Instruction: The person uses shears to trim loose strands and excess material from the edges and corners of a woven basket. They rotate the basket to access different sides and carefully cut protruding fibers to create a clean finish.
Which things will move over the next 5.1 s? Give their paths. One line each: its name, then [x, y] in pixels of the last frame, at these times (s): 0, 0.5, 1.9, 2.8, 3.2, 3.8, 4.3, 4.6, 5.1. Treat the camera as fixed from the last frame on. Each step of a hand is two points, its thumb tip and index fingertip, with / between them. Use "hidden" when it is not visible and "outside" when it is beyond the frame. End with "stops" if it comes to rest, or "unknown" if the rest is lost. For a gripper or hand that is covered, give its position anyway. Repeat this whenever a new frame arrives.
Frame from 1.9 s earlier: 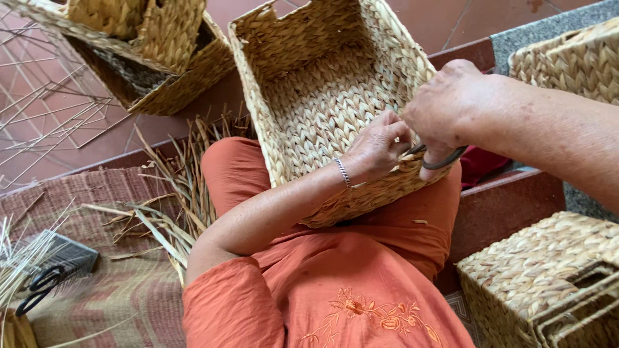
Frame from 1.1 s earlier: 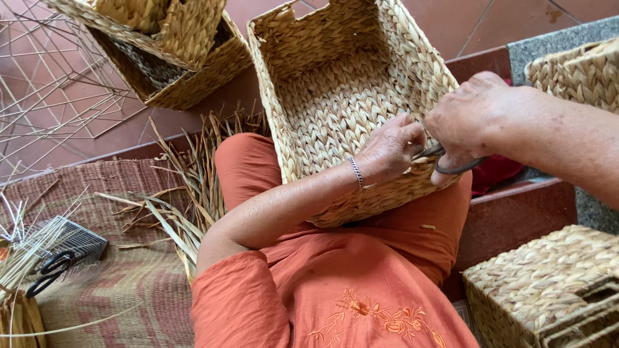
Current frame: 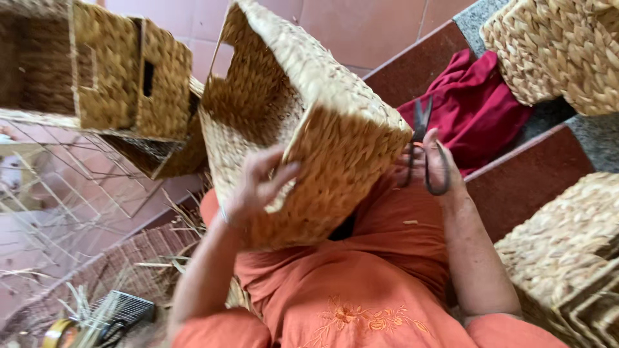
rectangular woven basket: [295, 130] [315, 116] [349, 94] [356, 112] [361, 113] [361, 112] [368, 111] [359, 116] [337, 108]
dark metal shears: [424, 145] [438, 111] [385, 226] [360, 187] [341, 175] [329, 163] [358, 150] [495, 73] [483, 78]
left hand: [299, 166]/[304, 154] [315, 210]/[313, 199] [290, 147]/[298, 113] [288, 159]/[290, 144] [283, 148]/[281, 146] [285, 142]/[282, 141] [279, 143]/[271, 127] [274, 144]/[265, 133] [237, 92]/[235, 92]
right hand: [433, 130]/[406, 132] [431, 111]/[418, 102] [366, 228]/[382, 198] [344, 200]/[350, 164] [342, 190]/[333, 156] [328, 173]/[320, 144] [342, 162]/[360, 129] [478, 59]/[492, 54] [471, 69]/[478, 62]

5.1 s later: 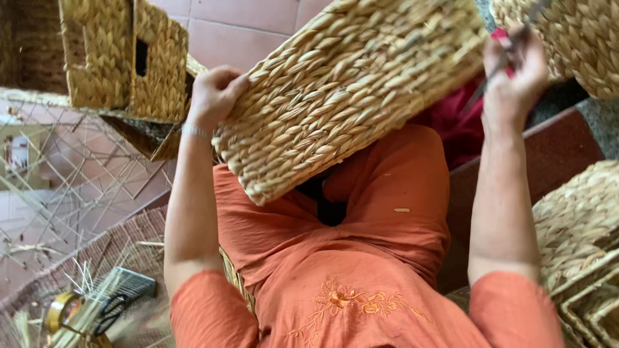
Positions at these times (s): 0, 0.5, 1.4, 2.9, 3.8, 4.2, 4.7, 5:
rectangular woven basket: [348, 92] [357, 78] [362, 75] [344, 76] [346, 78] [346, 77] [352, 78] [352, 83]
dark metal shears: [505, 56] [514, 60] [434, 91] [423, 74] [417, 81] [415, 75] [520, 62] [498, 61]
left hand: [247, 78]/[245, 78] [282, 94]/[281, 86] [318, 89]/[315, 87] [377, 44]/[373, 40] [377, 48]/[374, 44] [376, 47]/[374, 45] [350, 31]/[350, 28] [355, 57]/[362, 42]
right hand: [491, 45]/[499, 38] [496, 67]/[515, 53] [418, 106]/[435, 72] [407, 101]/[420, 54] [403, 101]/[430, 73] [399, 105]/[419, 51] [497, 44]/[504, 32] [479, 65]/[495, 61]

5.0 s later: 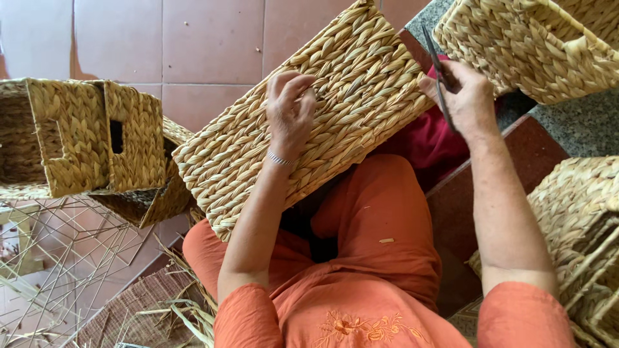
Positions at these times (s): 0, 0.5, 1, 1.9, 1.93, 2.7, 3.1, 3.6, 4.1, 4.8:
rectangular woven basket: [309, 116] [309, 116] [278, 138] [288, 147] [286, 147] [283, 146] [283, 144] [284, 146] [290, 141] [293, 141]
dark metal shears: [438, 75] [445, 80] [414, 145] [444, 143] [443, 145] [428, 126] [411, 138] [432, 137] [407, 110] [412, 110]
left hand: [307, 92]/[310, 80] [227, 195]/[215, 183] [195, 205]/[172, 184] [202, 201]/[172, 197] [201, 201]/[171, 197] [198, 204]/[168, 201] [198, 203]/[169, 200] [199, 204]/[169, 200] [245, 186]/[232, 181] [286, 165]/[288, 164]
right hand: [422, 83]/[437, 75] [427, 79]/[437, 64] [398, 148]/[411, 130] [430, 158]/[427, 141] [427, 158]/[424, 142] [408, 149]/[415, 138] [399, 163]/[423, 142] [421, 161]/[417, 135] [387, 125]/[415, 94] [392, 122]/[420, 92]

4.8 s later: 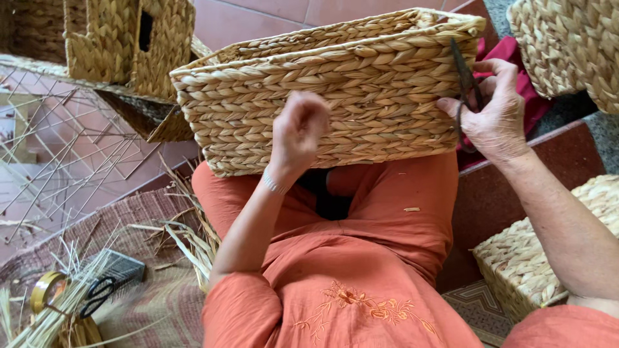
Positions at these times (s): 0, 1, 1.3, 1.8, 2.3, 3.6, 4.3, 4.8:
rectangular woven basket: [329, 95] [347, 100] [325, 109] [334, 107] [334, 104] [334, 103] [340, 110] [342, 115]
dark metal shears: [467, 92] [481, 92] [481, 111] [354, 166] [343, 166] [334, 169] [381, 167] [345, 184]
left hand: [322, 113]/[325, 113] [231, 138]/[236, 142] [279, 152]/[272, 145] [291, 140]/[286, 139] [294, 142]/[289, 139] [293, 144]/[287, 144] [305, 173]/[312, 173] [310, 174]/[314, 174]
right hand: [440, 100]/[482, 75] [459, 108]/[490, 82] [448, 127]/[464, 103] [348, 167]/[337, 164] [338, 154]/[327, 169] [329, 161]/[320, 174] [364, 177]/[360, 150] [329, 195]/[343, 189]

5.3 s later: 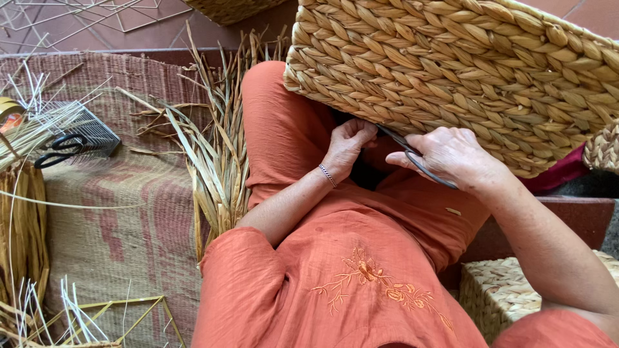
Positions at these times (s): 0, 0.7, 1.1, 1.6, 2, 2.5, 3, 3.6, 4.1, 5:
rectangular woven basket: [450, 75] [447, 77] [479, 57] [452, 43] [474, 37] [516, 34] [504, 32] [503, 45] [586, 101] [598, 169]
dark metal shears: [414, 155] [408, 154] [484, 143] outside outside outside outside outside outside outside
left hand: [373, 127]/[374, 128] [370, 129]/[372, 130] [351, 122]/[350, 131] outside outside [278, 13]/outside [260, 59]/outside [245, 95]/[238, 36] [280, 70]/[286, 9] [407, 98]/[421, 80]
right hand: [390, 161]/[417, 156] [386, 160]/[415, 156] [454, 162]/[461, 126] outside outside [616, 175]/outside [596, 201]/outside outside outside outside

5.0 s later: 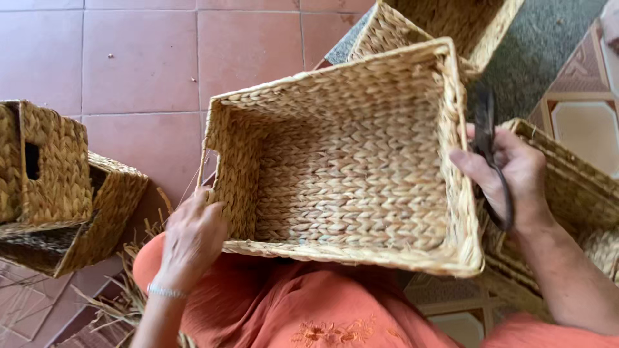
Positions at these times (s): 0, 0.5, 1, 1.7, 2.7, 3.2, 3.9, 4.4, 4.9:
rectangular woven basket: [339, 164] [315, 167] [308, 173] [322, 167] [280, 199] [286, 195] stops
dark metal shears: [488, 155] [510, 152] [410, 30] [489, 86] [428, 73] [463, 71] [441, 57] [444, 70] [441, 70]
left hand: [223, 219]/[221, 204] [383, 97]/[392, 90] [407, 101]/[409, 105] [197, 143]/[171, 110] [339, 140]/[339, 133] [381, 76]/[384, 86] [381, 83]/[386, 90] [378, 85]/[384, 91] [376, 91]/[380, 98]
right hand: [455, 158]/[462, 139] [472, 152]/[467, 141] [392, 71]/[412, 27] [470, 93]/[479, 75] [411, 96]/[411, 61] [450, 102]/[453, 54] [445, 62]/[447, 60] [437, 74]/[432, 56] [438, 71]/[423, 54]

